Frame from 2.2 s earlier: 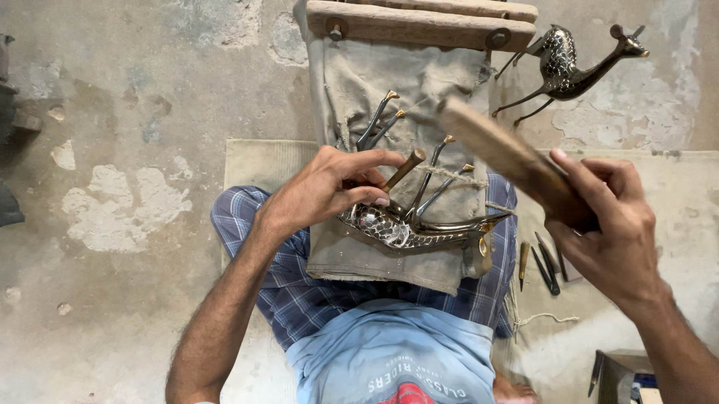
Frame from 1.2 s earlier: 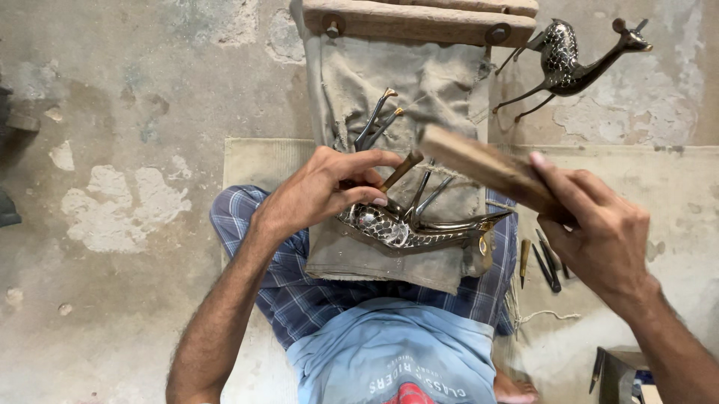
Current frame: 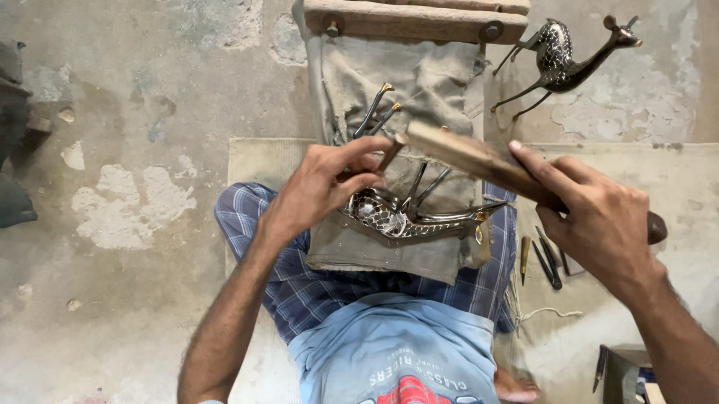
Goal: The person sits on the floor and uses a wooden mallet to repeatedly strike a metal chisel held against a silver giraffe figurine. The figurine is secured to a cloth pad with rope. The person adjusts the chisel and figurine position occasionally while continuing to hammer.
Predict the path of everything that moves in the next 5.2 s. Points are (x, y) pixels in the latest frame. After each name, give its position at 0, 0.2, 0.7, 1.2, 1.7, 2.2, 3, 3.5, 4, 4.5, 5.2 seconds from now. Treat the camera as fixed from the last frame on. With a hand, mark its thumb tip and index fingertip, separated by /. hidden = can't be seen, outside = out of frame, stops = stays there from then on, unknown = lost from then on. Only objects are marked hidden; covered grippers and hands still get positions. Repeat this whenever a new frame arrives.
wooden mallet stick: (528, 180) (522, 159) (524, 163) (532, 166) (513, 148) (504, 111) (494, 87) (490, 91) (474, 77) (472, 82) (504, 128)
metal chisel: (388, 158) (354, 145) (382, 155) (360, 153) (343, 151) (345, 150) (341, 150) (343, 151) (345, 152) (347, 152) (350, 155)
left hand: (380, 181)/(393, 144) (358, 173)/(352, 133) (382, 185)/(383, 143) (365, 174)/(361, 137) (361, 179)/(341, 139) (355, 174)/(339, 137) (358, 175)/(339, 142) (358, 176)/(342, 143) stops
right hand: (545, 207)/(520, 152) (541, 212)/(552, 152) (529, 216)/(545, 160) (549, 190)/(528, 140) (538, 191)/(513, 136) (520, 140)/(475, 87) (502, 105)/(443, 50) (497, 110)/(448, 54) (513, 124)/(463, 46) (509, 135)/(461, 52) (518, 141)/(460, 87)

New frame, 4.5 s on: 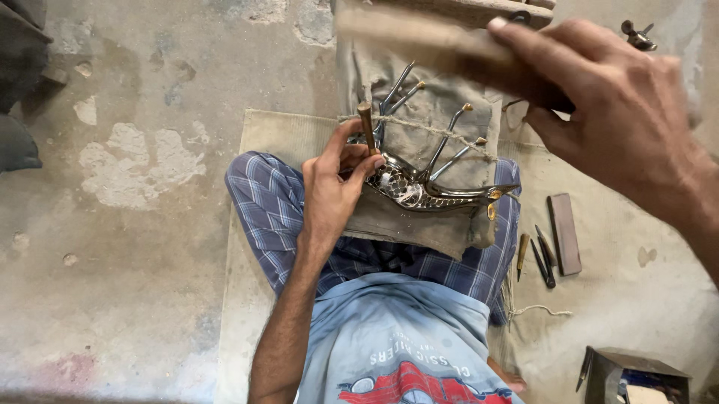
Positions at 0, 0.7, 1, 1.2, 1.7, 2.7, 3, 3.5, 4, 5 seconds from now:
wooden mallet stick: (506, 62) (528, 110) (527, 107) (508, 71) (510, 72) (525, 111) (507, 93) (521, 116) (522, 117) (514, 111)
right hand: (532, 117)/(502, 29) (538, 125)/(495, 66) (545, 124)/(499, 69) (538, 129)/(509, 77) (536, 123)/(518, 47) (542, 130)/(512, 80) (531, 130)/(516, 65) (541, 133)/(514, 87) (541, 133)/(513, 85) (538, 131)/(516, 71)

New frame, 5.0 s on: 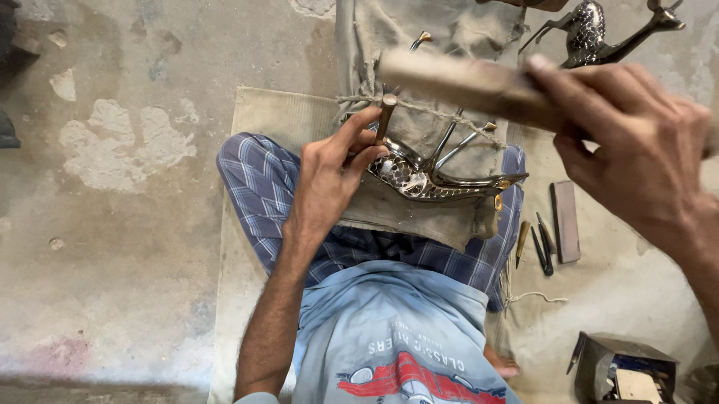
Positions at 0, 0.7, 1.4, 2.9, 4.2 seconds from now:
wooden mallet stick: (534, 101) (539, 115) (534, 114) (530, 124) (525, 133)
right hand: (557, 123)/(542, 56) (560, 133)/(539, 81) (552, 135)/(532, 75) (541, 143)/(525, 88) (536, 147)/(531, 103)

